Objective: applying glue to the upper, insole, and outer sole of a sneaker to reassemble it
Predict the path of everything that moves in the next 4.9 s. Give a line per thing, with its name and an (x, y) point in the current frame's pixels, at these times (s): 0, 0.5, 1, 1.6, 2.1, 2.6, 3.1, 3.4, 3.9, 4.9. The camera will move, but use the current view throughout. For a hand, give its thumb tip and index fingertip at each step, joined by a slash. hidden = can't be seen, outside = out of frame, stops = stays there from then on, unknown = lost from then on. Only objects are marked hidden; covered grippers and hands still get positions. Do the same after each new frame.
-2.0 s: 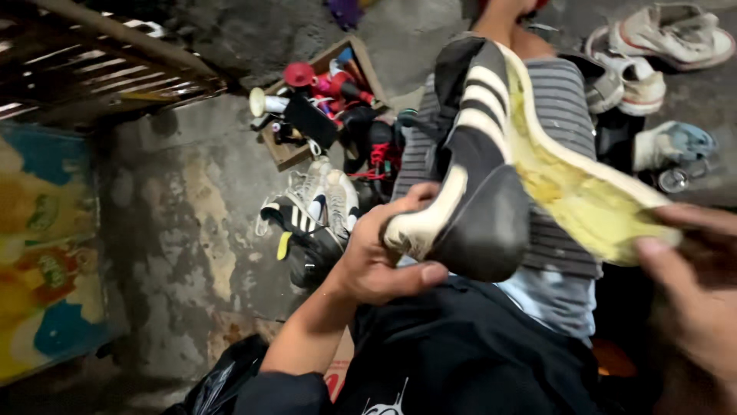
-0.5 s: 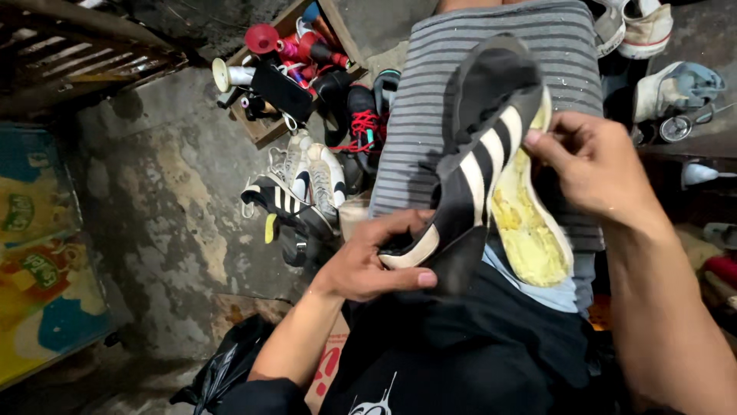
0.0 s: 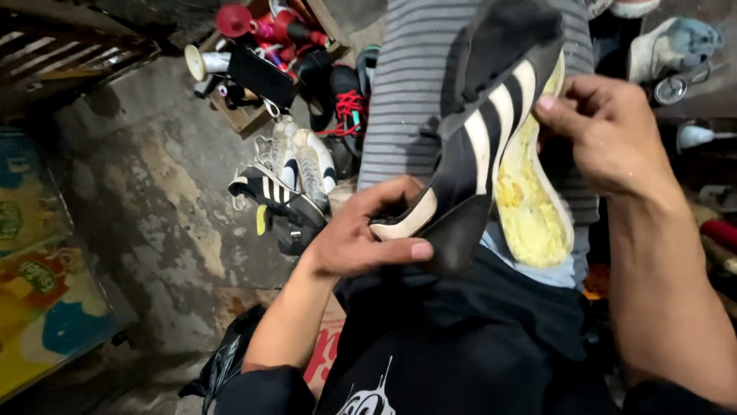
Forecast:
black sneaker with white stripes and peeled sole: (497, 141) (500, 131) (516, 120) (517, 122) (494, 114) (484, 124) (500, 131) (489, 133) (501, 139) (501, 138)
left hand: (430, 247)/(413, 223) (456, 239)/(454, 196) (533, 278)/(492, 190) (489, 167)/(495, 167) (446, 155)/(456, 150) (459, 195)/(428, 125) (426, 149)/(470, 104) (480, 137)/(409, 32) (483, 125)/(465, 59) (487, 123)/(468, 51)
right hand: (536, 100)/(533, 110) (571, 93)/(562, 77) (552, 186)/(578, 123) (541, 190)/(564, 129) (502, 176)/(521, 139) (512, 193)/(524, 168) (583, 177)/(574, 152) (598, 156)/(579, 131) (732, 201)/(726, 186) unknown

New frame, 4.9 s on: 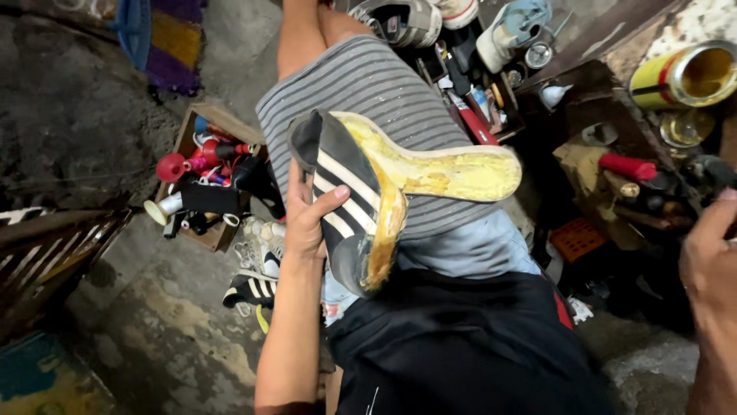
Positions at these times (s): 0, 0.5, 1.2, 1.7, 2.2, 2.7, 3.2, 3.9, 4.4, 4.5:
black sneaker with white stripes and peeled sole: (371, 190) (362, 190) (364, 190) (366, 199) (372, 209) stops
small black glue brush: hidden (732, 68) outside (714, 88) (621, 128) (467, 111) (443, 134) (440, 162) (465, 103) (456, 132)
left hand: (347, 189)/(315, 140) (340, 193)/(302, 150) (341, 193)/(299, 148) (348, 207)/(285, 164) (360, 222)/(284, 216) (369, 237)/(288, 233) (369, 238)/(286, 236) (361, 228)/(290, 225) stops

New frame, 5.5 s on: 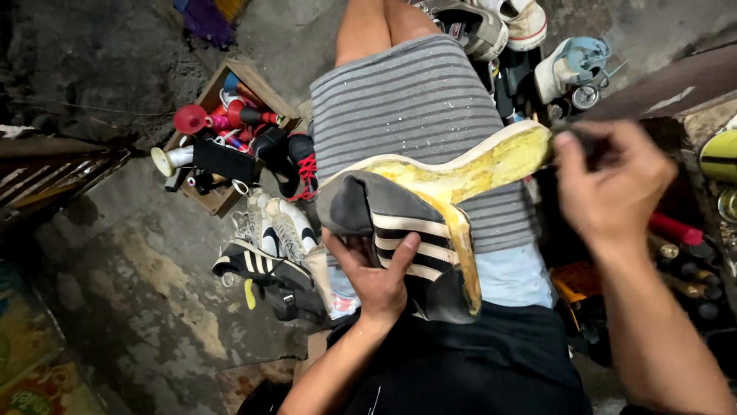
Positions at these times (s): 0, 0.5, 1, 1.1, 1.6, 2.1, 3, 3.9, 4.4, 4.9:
black sneaker with white stripes and peeled sole: (421, 219) (423, 214) (432, 208) (437, 210) (440, 217) (441, 216) (445, 207) (450, 213) stops
small black glue brush: (570, 142) (565, 175) outside outside outside outside (609, 128) (555, 179) (503, 181) (588, 134)
left hand: (410, 240)/(334, 217) (411, 232)/(334, 213) (417, 214)/(342, 197) (421, 218)/(339, 190) (427, 224)/(341, 194) (431, 228)/(342, 194) (439, 222)/(350, 197) (446, 227)/(350, 200) (455, 234)/(354, 200) (452, 234)/(345, 196)
right hand: (569, 134)/(576, 128) (560, 169)/(558, 162) outside outside outside unknown

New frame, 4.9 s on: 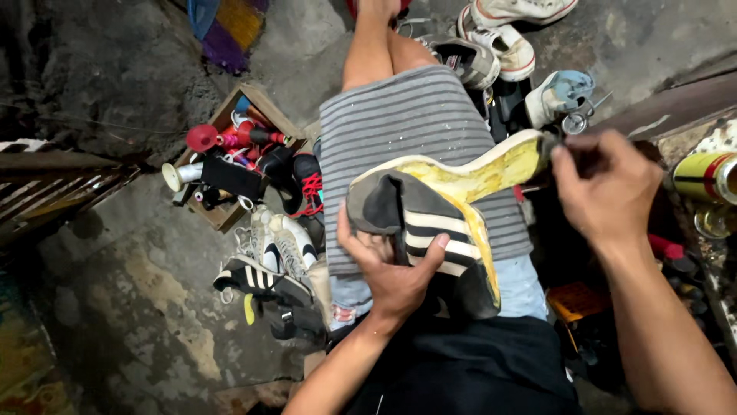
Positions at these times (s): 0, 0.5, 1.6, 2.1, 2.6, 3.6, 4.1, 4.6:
small black glue brush: (562, 151) outside hidden hidden (645, 227) (448, 181) (498, 205) (466, 186)
left hand: (440, 237)/(343, 202) (430, 223)/(353, 170) (437, 232)/(381, 173) (452, 230)/(382, 173) (444, 229)/(386, 175) (431, 218)/(416, 203) (426, 216)/(407, 199) (423, 208)/(401, 185)
right hand: (552, 156)/(558, 149) outside unknown

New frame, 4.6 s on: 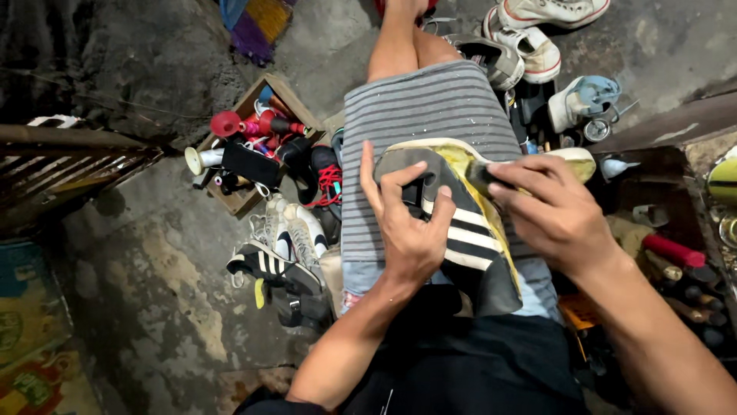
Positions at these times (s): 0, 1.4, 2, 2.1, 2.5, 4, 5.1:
black sneaker with white stripes and peeled sole: (463, 210) (465, 219) (467, 224) (467, 224) (464, 216) (451, 220) (453, 205)
small black glue brush: (486, 175) (518, 188) (491, 161) (483, 166) (513, 193) outside (632, 210)
left hand: (442, 193)/(423, 169) (450, 206)/(436, 186) (459, 210)/(450, 195) (459, 212)/(449, 196) (448, 203)/(432, 182) (457, 267)/(446, 242) (460, 263)/(450, 230)
right hand: (509, 199)/(495, 190) (524, 192)/(535, 184) (503, 163)/(514, 151) (496, 168)/(502, 157) (523, 196)/(533, 189) outside unknown

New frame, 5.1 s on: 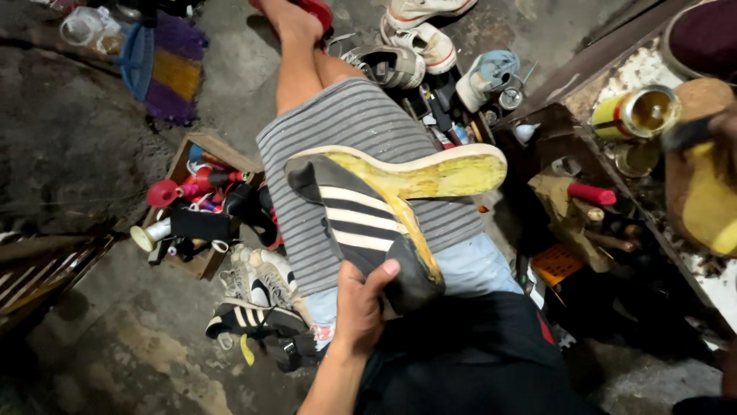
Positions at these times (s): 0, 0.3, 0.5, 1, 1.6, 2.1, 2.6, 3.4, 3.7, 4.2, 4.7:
small black glue brush: (533, 165) (493, 185) (401, 188) (399, 201) (399, 212) (474, 224) (695, 105) (698, 109) (682, 126) (431, 211) (397, 187)
left hand: (394, 263)/(382, 233) (393, 263)/(381, 235) (394, 263)/(382, 234) (398, 264)/(386, 241) (394, 260)/(386, 237) (392, 257)/(383, 236) (397, 257)/(387, 221) (400, 255)/(387, 221) (400, 256)/(393, 223) (395, 253)/(378, 226) (398, 253)/(386, 228)

